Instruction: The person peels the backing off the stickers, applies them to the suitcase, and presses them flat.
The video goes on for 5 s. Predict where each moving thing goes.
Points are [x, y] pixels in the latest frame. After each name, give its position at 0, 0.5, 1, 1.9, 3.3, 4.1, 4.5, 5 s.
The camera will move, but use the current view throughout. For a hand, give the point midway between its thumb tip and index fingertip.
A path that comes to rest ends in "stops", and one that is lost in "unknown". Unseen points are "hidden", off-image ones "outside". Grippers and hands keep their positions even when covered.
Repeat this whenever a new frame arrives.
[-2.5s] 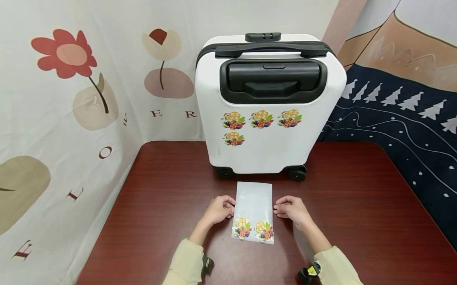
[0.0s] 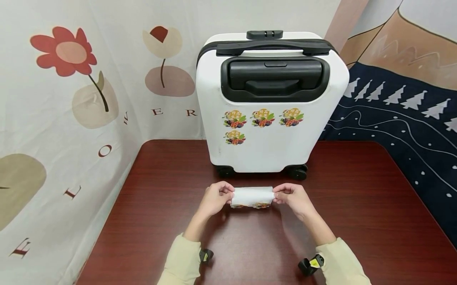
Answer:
colorful fruit sticker: [240, 206] [241, 203] [242, 204] [244, 206] [247, 205] stops
colorful fruit sticker: [261, 206] [263, 202] [265, 203] [265, 207] [264, 210] [265, 213] stops
right hand: [269, 194] [271, 190] [272, 188] [274, 190] [252, 201] [251, 203] stops

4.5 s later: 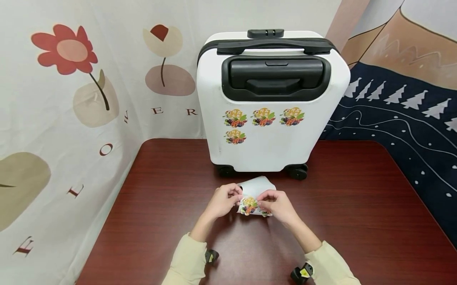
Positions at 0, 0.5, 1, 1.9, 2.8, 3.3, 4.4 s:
translucent white backing sheet: [256, 191] [255, 192] [254, 193] [251, 199] [253, 205] stops
colorful fruit sticker: [266, 212] [267, 215] [267, 217] [263, 220] stops
left hand: [236, 197] [235, 198] [235, 200] [229, 207] [234, 204] [237, 204] [236, 197]

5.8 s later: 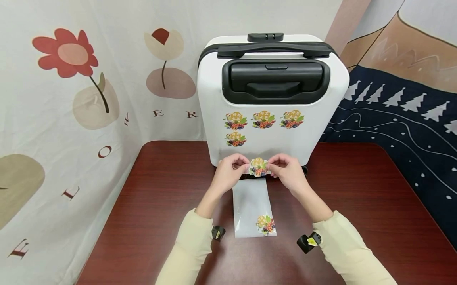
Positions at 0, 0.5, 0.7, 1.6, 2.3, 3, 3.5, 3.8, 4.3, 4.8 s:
colorful fruit sticker: [258, 166] [260, 154] [260, 151] [261, 143] stops
left hand: [243, 165] [245, 152] [245, 149] [246, 141] [245, 139] [244, 138] [244, 138] [244, 139] [244, 145] [246, 144]
right hand: [261, 166] [262, 153] [262, 149] [262, 142] [261, 140] [261, 139] [261, 139] [261, 139] [264, 141] [257, 140]

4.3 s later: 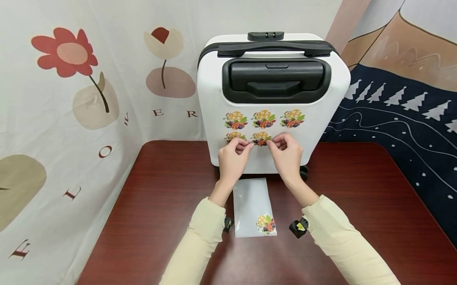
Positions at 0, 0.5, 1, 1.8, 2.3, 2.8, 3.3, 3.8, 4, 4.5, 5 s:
left hand: [244, 144] [246, 144] [246, 145] [248, 148] [248, 149] [248, 148] [248, 149] [246, 154] [243, 160] [237, 174] [228, 190]
right hand: [265, 141] [257, 139] [256, 145] [261, 139] [263, 143] [268, 141] [268, 141] [267, 149] [267, 157] [265, 186] [269, 203]

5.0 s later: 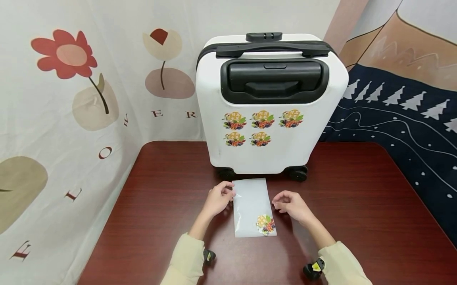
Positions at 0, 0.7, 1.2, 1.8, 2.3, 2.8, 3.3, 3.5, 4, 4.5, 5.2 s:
colorful fruit sticker: [266, 225] [266, 225] [266, 225] [266, 225] [266, 225] [266, 224] [264, 228] [264, 226] [264, 224] [265, 223] [266, 215]
left hand: [228, 190] [226, 201] [227, 206] [227, 208] [227, 210] [227, 213] [228, 212] [228, 210] [228, 208] [228, 208] [228, 204]
right hand: [268, 203] [270, 212] [271, 214] [270, 214] [270, 214] [269, 215] [269, 214] [269, 213] [267, 213] [267, 213] [267, 205]

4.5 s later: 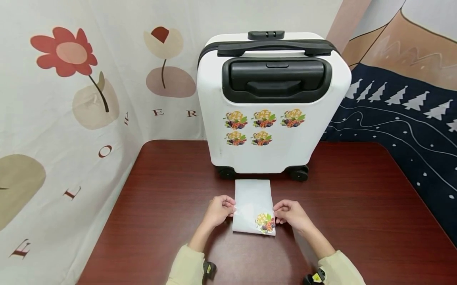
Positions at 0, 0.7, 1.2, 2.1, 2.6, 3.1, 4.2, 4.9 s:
colorful fruit sticker: [266, 223] [267, 215] [267, 212] stops
right hand: [268, 213] [268, 205] [269, 203] [268, 204] [266, 207] [266, 208] [268, 211] [270, 209]

